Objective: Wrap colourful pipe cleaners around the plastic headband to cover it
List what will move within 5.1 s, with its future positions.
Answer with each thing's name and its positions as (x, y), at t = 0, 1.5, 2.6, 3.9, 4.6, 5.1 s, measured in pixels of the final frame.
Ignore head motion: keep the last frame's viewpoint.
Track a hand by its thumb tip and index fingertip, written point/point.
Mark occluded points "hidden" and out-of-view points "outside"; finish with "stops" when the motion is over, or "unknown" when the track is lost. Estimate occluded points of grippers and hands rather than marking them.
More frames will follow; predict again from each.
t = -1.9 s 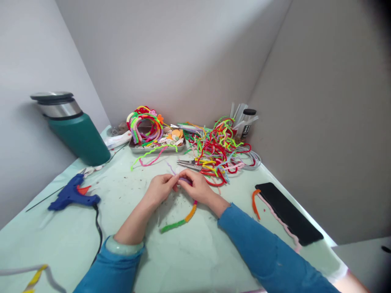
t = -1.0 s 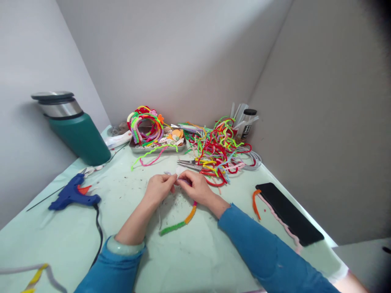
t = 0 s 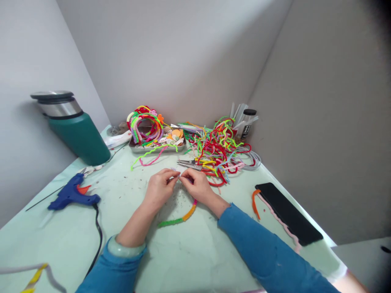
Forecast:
left hand: (177, 177)/(181, 175) (178, 177)/(179, 176) (178, 180)/(180, 176) (177, 177)/(179, 178) (177, 177)/(179, 179) (179, 175)/(179, 185)

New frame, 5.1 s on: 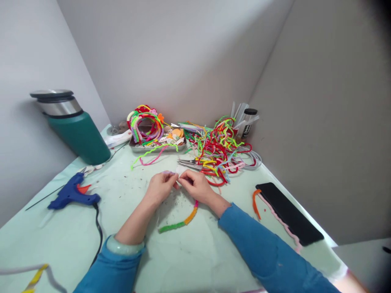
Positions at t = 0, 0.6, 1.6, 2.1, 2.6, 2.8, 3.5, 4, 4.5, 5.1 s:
lavender pipe cleaner: (173, 174) (174, 173) (173, 168) (175, 168) (177, 168) (175, 169) (179, 178) (179, 182) stops
left hand: (179, 175)/(179, 185) (178, 174)/(176, 182) (177, 178)/(182, 175) (177, 178)/(182, 175) (177, 177)/(181, 176) (177, 177)/(180, 177) (177, 178)/(180, 178) (178, 178)/(179, 182) (178, 178)/(179, 184) (179, 178)/(179, 185)

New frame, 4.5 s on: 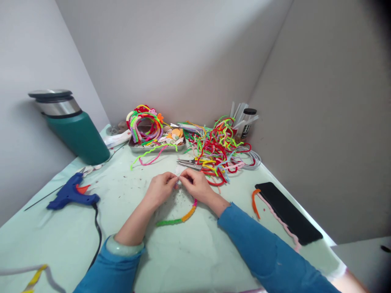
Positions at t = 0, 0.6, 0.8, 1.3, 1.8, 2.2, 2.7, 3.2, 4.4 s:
lavender pipe cleaner: (178, 181) (178, 182) (178, 182) (178, 183) (179, 185) (178, 191) (178, 191) (176, 190) (171, 172)

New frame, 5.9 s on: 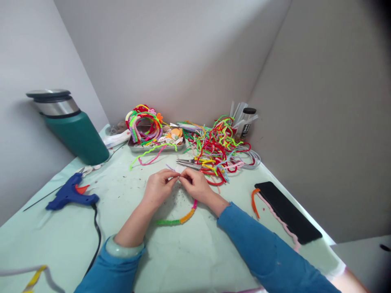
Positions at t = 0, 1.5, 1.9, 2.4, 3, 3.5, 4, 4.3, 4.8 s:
lavender pipe cleaner: (173, 170) (178, 177) (178, 180) (177, 182) (178, 188) (179, 181) (177, 171) (177, 171) (174, 172)
left hand: (177, 177)/(181, 176) (176, 176)/(179, 177) (177, 176)/(179, 178) (178, 177)/(178, 184) (177, 183)/(179, 182) (180, 180)/(179, 180) (180, 177)/(175, 188) stops

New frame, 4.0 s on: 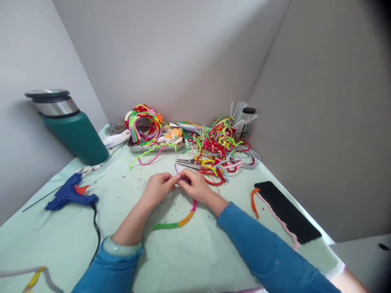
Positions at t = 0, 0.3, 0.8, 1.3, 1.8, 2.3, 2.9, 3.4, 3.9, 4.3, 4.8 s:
lavender pipe cleaner: (177, 171) (176, 171) (174, 172) (176, 170) (176, 169) (177, 177) (177, 177) (177, 177) (178, 178) (177, 180) (176, 182)
left hand: (180, 176)/(175, 188) (180, 176)/(175, 189) (177, 175)/(174, 189) (178, 177)/(179, 177) (176, 178)/(181, 176) (175, 179)/(181, 176) (175, 178)/(180, 175) (175, 178)/(180, 176) (175, 177)/(179, 177) (177, 177)/(179, 179) (179, 178)/(177, 180)

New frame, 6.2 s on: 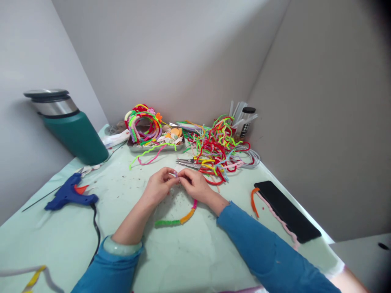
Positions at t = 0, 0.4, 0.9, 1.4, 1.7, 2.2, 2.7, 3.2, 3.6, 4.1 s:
left hand: (180, 178)/(178, 175) (179, 176)/(176, 178) (181, 176)/(175, 183) (177, 175)/(174, 181) (177, 176)/(175, 181) (176, 176)/(181, 175) (176, 178)/(181, 175) (175, 177)/(180, 175) (176, 177)/(180, 176) (176, 177)/(178, 179)

